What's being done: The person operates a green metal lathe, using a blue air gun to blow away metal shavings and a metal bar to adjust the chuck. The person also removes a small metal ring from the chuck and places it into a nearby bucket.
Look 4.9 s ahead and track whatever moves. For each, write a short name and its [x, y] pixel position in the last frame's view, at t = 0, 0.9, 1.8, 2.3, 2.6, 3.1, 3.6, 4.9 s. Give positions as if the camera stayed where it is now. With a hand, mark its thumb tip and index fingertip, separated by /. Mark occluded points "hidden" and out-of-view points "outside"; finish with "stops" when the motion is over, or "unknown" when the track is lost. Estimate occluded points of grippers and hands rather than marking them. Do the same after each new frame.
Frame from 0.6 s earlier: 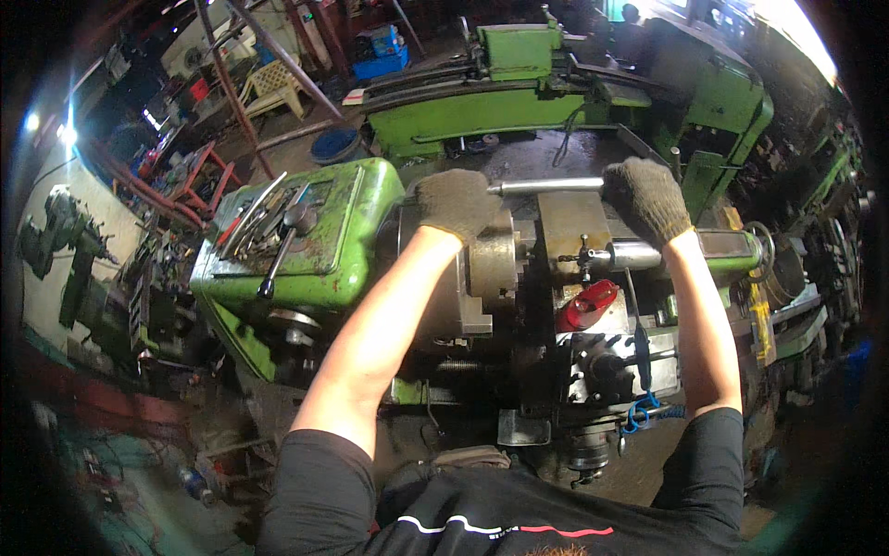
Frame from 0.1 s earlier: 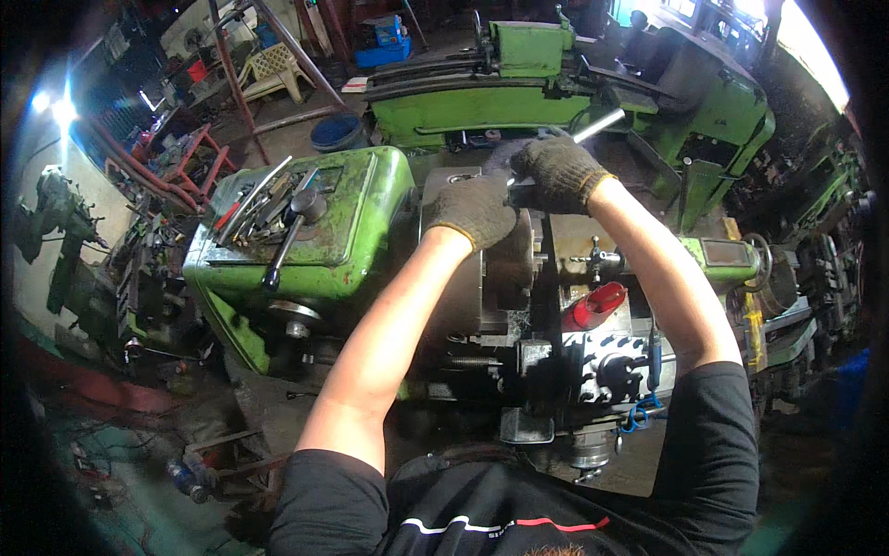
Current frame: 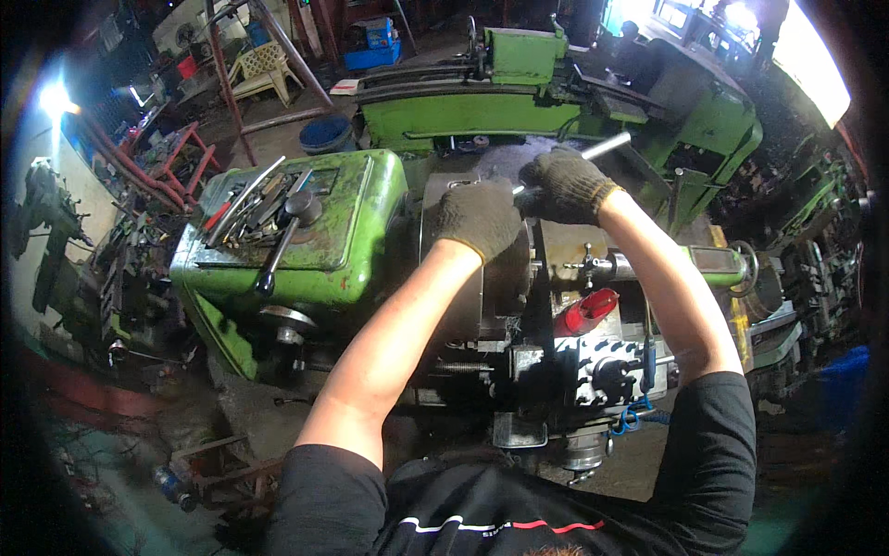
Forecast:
chuck key with long metal bar handle: [564, 167] [528, 158] [546, 164] [562, 157] [453, 169] [281, 425] hidden hidden
metal gear lever with black knob: [278, 252] [278, 252] [278, 252] [278, 252] [278, 252] [278, 252] [278, 252] [293, 235]
left hand: [517, 211]/[500, 199] [465, 193]/[443, 187] [470, 185]/[453, 171] [515, 175]/[494, 163] [437, 233]/[418, 214] [334, 430]/[330, 425] [369, 401]/[358, 397] [295, 259]/[277, 259]
right hand: [529, 206]/[533, 186] [575, 152]/[589, 133] [605, 174]/[626, 158] [661, 290]/[674, 279] [667, 306]/[680, 303] [680, 294]/[692, 297] [680, 310]/[699, 308] [655, 316]/[664, 319]

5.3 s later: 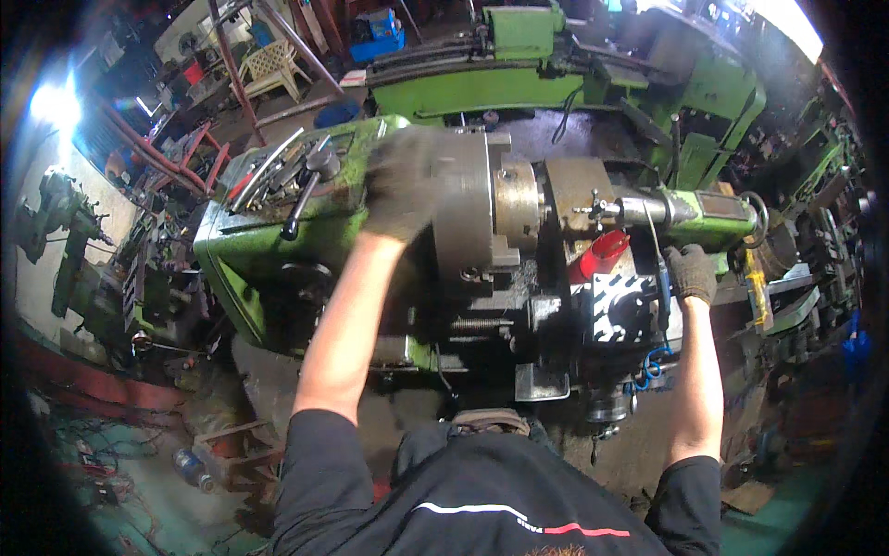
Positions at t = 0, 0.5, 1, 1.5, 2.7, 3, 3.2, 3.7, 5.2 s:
left hand: [434, 163]/[420, 135] [536, 162]/[501, 145] [541, 208]/[515, 173] [544, 267]/[533, 218] [509, 233]/[484, 157] [310, 198]/[280, 200] [314, 204]/[298, 222] [312, 215]/[302, 218] [528, 220]/[515, 183]

